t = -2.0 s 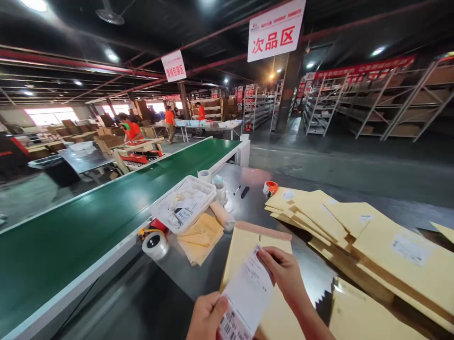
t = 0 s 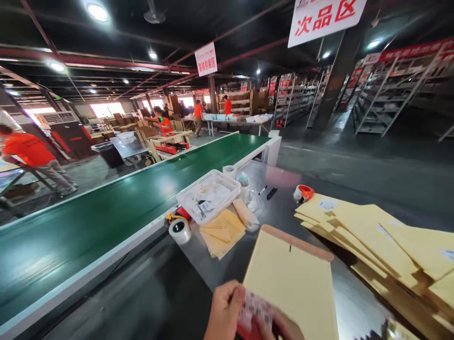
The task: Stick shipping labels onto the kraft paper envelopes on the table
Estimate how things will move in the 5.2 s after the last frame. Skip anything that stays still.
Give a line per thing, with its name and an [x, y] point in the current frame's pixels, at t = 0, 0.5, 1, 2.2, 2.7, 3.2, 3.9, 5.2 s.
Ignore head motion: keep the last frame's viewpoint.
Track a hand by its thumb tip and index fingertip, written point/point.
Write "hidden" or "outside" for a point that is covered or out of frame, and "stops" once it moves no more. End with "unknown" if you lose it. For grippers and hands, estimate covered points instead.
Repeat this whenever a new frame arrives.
strip of shipping labels: [254, 313] [278, 331] outside outside outside [267, 328] [304, 331] outside
kraft paper envelope: [292, 283] [292, 283] [292, 283] [292, 283] outside outside hidden hidden
white shipping label: hidden hidden hidden [285, 300] outside outside outside outside
left hand: [240, 286]/[236, 311] outside outside outside outside [266, 321]/[267, 323] [297, 327]/[280, 289] outside/[259, 316]

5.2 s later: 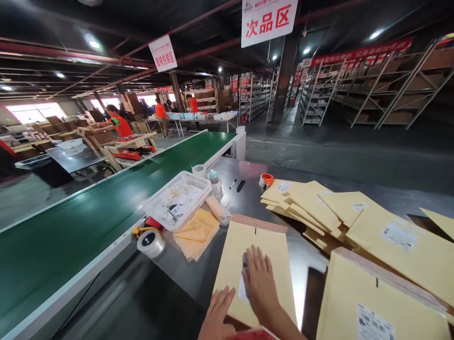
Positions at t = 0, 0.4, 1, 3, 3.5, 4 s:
strip of shipping labels: [252, 334] [256, 298] hidden [258, 306] hidden hidden
kraft paper envelope: [255, 269] [255, 269] [282, 234] [365, 287] stops
kraft paper envelope: hidden hidden [256, 259] [256, 259] [256, 259] [302, 247]
white shipping label: [245, 279] [251, 267] [284, 248] hidden hidden outside
white shipping label: hidden hidden hidden [249, 274] [250, 263] [250, 263]
left hand: [234, 334]/[235, 300] [238, 312]/[237, 292] unknown
right hand: [247, 270]/[245, 253] [250, 270]/[248, 255] [307, 294]/[293, 271] [251, 259]/[248, 249] unknown

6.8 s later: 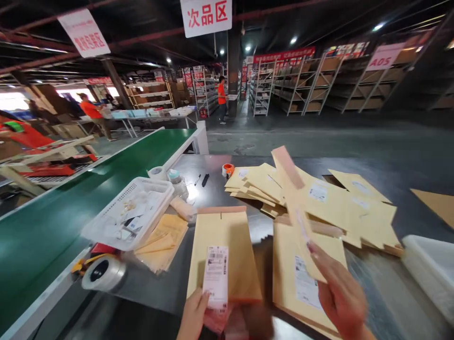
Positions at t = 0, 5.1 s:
left hand: [211, 286]/[217, 284] [193, 282]/[196, 276]
right hand: [310, 273]/[302, 254] [223, 241]/[220, 237]

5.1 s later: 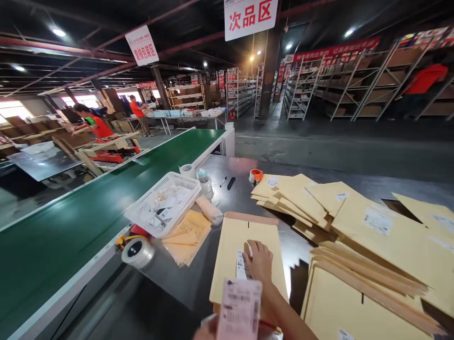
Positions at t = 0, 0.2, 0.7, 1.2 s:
strip of shipping labels: [238, 310] [218, 291] [225, 295] [232, 292]
kraft paper envelope: [248, 257] [248, 257] [248, 257] [344, 296]
white shipping label: [243, 266] [248, 267] [248, 267] [344, 312]
left hand: [216, 291]/[218, 285] [216, 285]/[223, 285] [217, 308]/[229, 303] [232, 295]/[233, 298]
right hand: [248, 254]/[244, 248] [236, 285]/[228, 264] [236, 311]/[227, 280] outside

